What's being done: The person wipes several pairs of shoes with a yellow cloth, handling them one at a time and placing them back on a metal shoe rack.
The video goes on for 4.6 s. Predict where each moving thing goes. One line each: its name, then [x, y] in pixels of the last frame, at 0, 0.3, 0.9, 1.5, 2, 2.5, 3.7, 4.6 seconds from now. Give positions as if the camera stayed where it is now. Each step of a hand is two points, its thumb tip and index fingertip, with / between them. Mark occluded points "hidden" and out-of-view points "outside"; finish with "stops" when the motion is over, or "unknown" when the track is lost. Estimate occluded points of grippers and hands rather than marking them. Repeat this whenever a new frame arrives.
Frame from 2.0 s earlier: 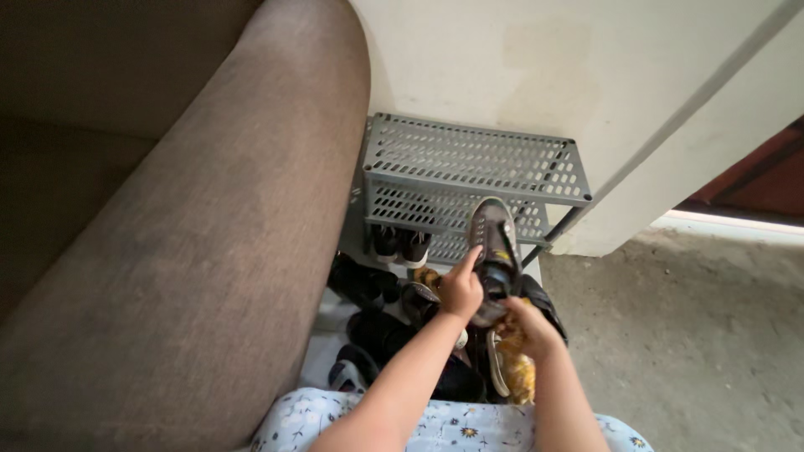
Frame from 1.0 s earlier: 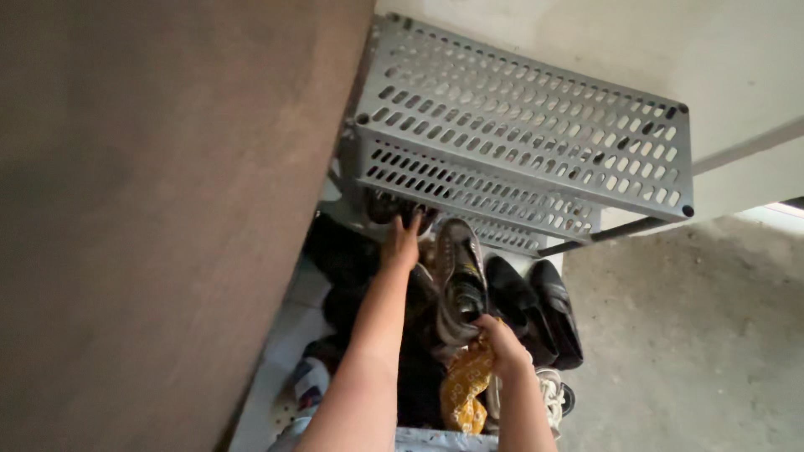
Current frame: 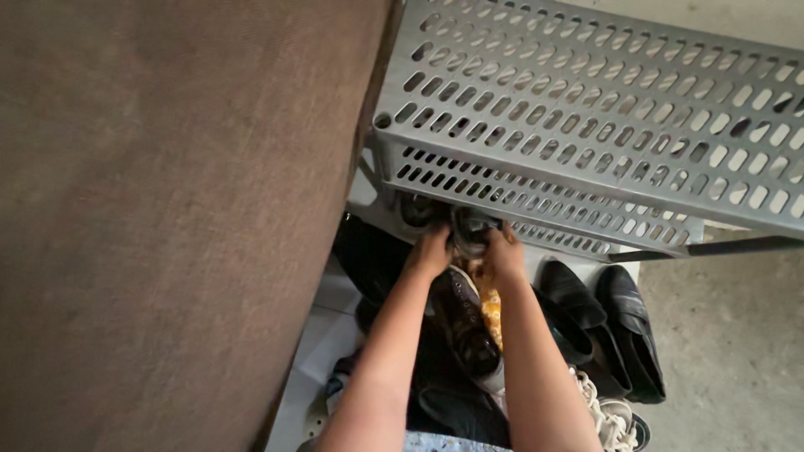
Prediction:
grey-brown laceless sneaker: [474, 229] [469, 226] [467, 212] [467, 210] [469, 212] [468, 213] [461, 209] [475, 211]
yellow patterned cloth: [489, 301] [485, 296] [477, 269] [469, 270] [468, 280] [472, 277] [473, 271] [476, 279]
left hand: [450, 244]/[449, 230] [444, 235]/[441, 223] [450, 227]/[448, 222] [441, 220]/[444, 217] [456, 204]/[441, 191] [446, 206]/[448, 198] [459, 232]/[444, 207] [477, 241]/[447, 204]
right hand: [491, 235]/[498, 219] [487, 230]/[489, 216] [488, 211]/[492, 208] [484, 210]/[487, 204] [478, 216]/[480, 209] [478, 213]/[477, 208] [473, 213]/[488, 212] [492, 225]/[481, 219]

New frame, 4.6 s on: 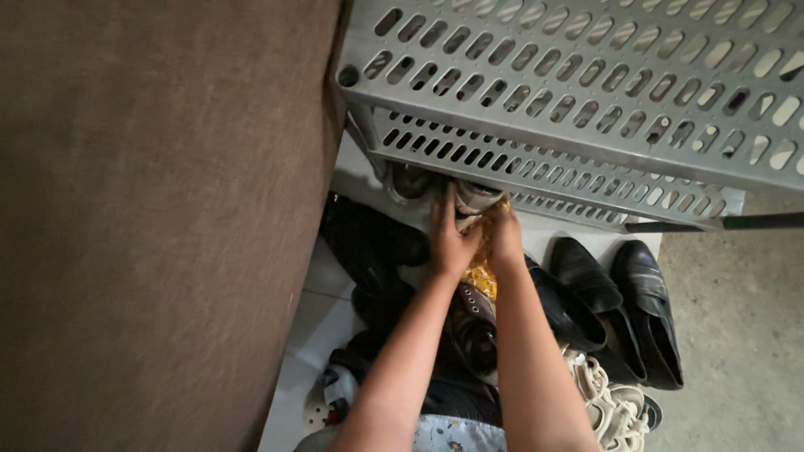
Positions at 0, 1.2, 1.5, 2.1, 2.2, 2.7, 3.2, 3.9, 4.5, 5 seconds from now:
grey-brown laceless sneaker: [476, 197] [459, 329] [459, 329] [459, 329] [459, 329] [459, 329] [459, 329] [459, 329] hidden hidden
grey-brown laceless sneaker: [474, 326] [474, 379] outside outside outside outside outside outside outside outside
yellow patterned cloth: [481, 264] [582, 300] outside outside outside [545, 414] [591, 439] outside outside outside
brown strap sandal: hidden hidden hidden hidden hidden [490, 299] [450, 308] [468, 347] [493, 401] hidden
left hand: [481, 223]/[448, 184] [466, 305]/[464, 289] [427, 308]/[426, 303] [463, 359]/[445, 346] [462, 362]/[441, 352] [472, 298]/[466, 302] [437, 314]/[430, 315] [421, 325]/[471, 277] [466, 395]/[440, 318] [482, 437]/[421, 360]
right hand: [498, 205]/[487, 198] [646, 277]/[637, 255] outside [498, 427]/[556, 366] [506, 419]/[561, 360] [545, 380]/[578, 336] [663, 393]/[675, 379] outside [563, 413]/[573, 386] [516, 431]/[511, 401]

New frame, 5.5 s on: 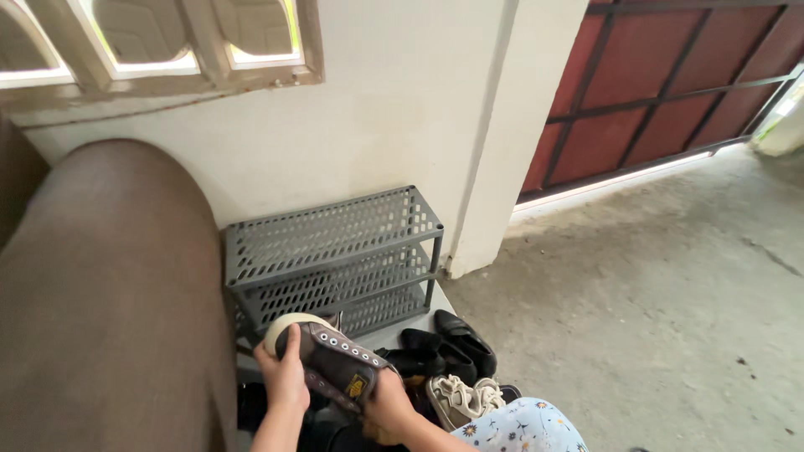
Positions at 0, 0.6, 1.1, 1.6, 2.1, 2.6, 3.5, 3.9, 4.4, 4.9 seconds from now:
grey-brown laceless sneaker: [329, 360] [326, 352] [289, 345] [328, 350] [334, 338] [326, 343] [342, 351] [368, 336] [381, 322] [375, 330]
yellow patterned cloth: [377, 429] [371, 431] [402, 409] [430, 410] [407, 291] [379, 329] [385, 316] [328, 343] [392, 319] [442, 300]
brown strap sandal: hidden hidden [358, 341] [399, 382] [395, 396] stops
left hand: [294, 326]/[277, 330] [269, 327]/[267, 330] [232, 337]/[218, 351] [288, 334]/[274, 350] [294, 358]/[293, 344] [309, 365]/[305, 338] [315, 360]/[309, 334] [331, 356]/[316, 336] [309, 359]/[309, 344] [321, 357]/[325, 349]
right hand: [369, 389]/[365, 366] [358, 383]/[363, 360] [400, 346]/[403, 337] [432, 363]/[442, 360] [421, 273]/[421, 253] [374, 325]/[375, 312] [390, 323]/[389, 315] [339, 372]/[331, 355] [453, 288]/[438, 284] [457, 285]/[459, 286]

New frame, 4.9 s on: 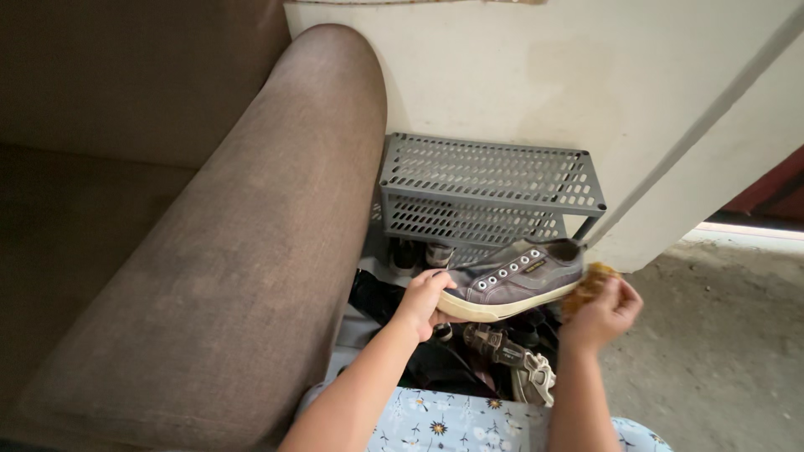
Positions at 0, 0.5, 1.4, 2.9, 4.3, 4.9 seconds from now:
grey-brown laceless sneaker: [509, 281] [503, 283] [492, 286] [500, 299] [466, 288] [459, 283]
yellow patterned cloth: [590, 285] [509, 271] [538, 276] [558, 271] [498, 270] [493, 321]
left hand: [451, 281]/[454, 277] [446, 285]/[454, 267] [443, 282]/[446, 270] [443, 289]/[451, 262] [448, 284]/[446, 260] [465, 275]/[431, 236]
right hand: [618, 277]/[619, 279] [511, 284]/[516, 283] [545, 275]/[550, 274] [570, 272]/[562, 269] [495, 277]/[495, 273] [490, 295]/[480, 292]

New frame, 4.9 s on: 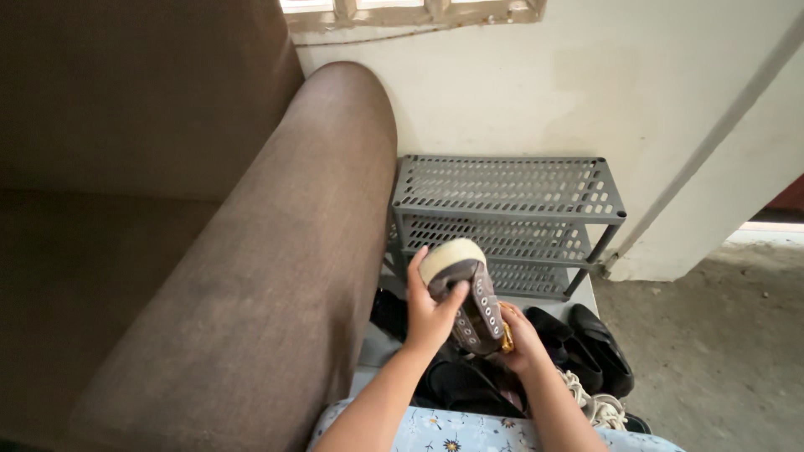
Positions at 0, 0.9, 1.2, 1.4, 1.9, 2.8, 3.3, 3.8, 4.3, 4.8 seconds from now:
grey-brown laceless sneaker: [465, 296] [477, 328] [502, 321] [478, 317] [427, 282] [461, 287] [454, 273] [455, 300] [489, 318] [440, 287]
yellow patterned cloth: [505, 334] [551, 304] [573, 289] [519, 292] [473, 308] hidden hidden [495, 357] [530, 298] [489, 306]
left hand: [466, 288]/[431, 251] [496, 327]/[487, 300] [500, 327]/[483, 290] [483, 310]/[460, 276] [422, 275]/[402, 253] [457, 298]/[435, 271] [452, 275]/[424, 257] [439, 287]/[425, 266] [487, 325]/[466, 291] [437, 289]/[426, 270]
right hand: [500, 308]/[490, 304] [515, 292]/[512, 288] [564, 284]/[583, 277] [517, 292]/[533, 270] [479, 317]/[472, 286] [494, 302]/[495, 284] [490, 309]/[489, 291] [498, 315]/[480, 310] [538, 300]/[537, 283] [496, 308]/[498, 291]

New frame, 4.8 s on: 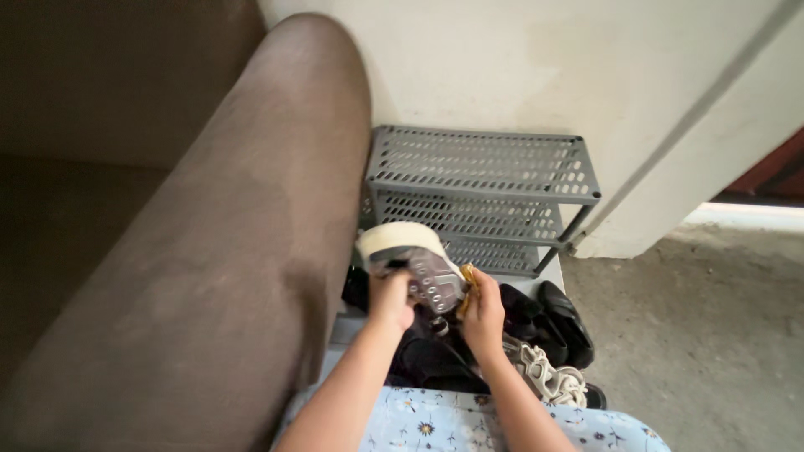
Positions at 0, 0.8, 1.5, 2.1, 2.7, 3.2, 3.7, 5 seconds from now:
grey-brown laceless sneaker: [417, 267] [433, 283] [425, 276] [409, 263] [436, 272] [443, 280] [434, 290] [562, 256]
yellow patterned cloth: [467, 286] [492, 285] [462, 282] [447, 295] [491, 297] [486, 300] [496, 300] hidden
left hand: [414, 270]/[403, 250] [423, 285]/[410, 249] [417, 273]/[401, 245] [408, 269]/[389, 250] [432, 280]/[389, 226] [432, 283]/[416, 269] [396, 240]/[377, 224] [566, 234]/[549, 206]
right hand: [474, 288]/[477, 271] [516, 267]/[507, 254] [468, 291]/[469, 267] [427, 313]/[450, 272] [480, 285]/[483, 272] [477, 293]/[482, 279] [476, 291]/[474, 286] [563, 306]/[558, 288]

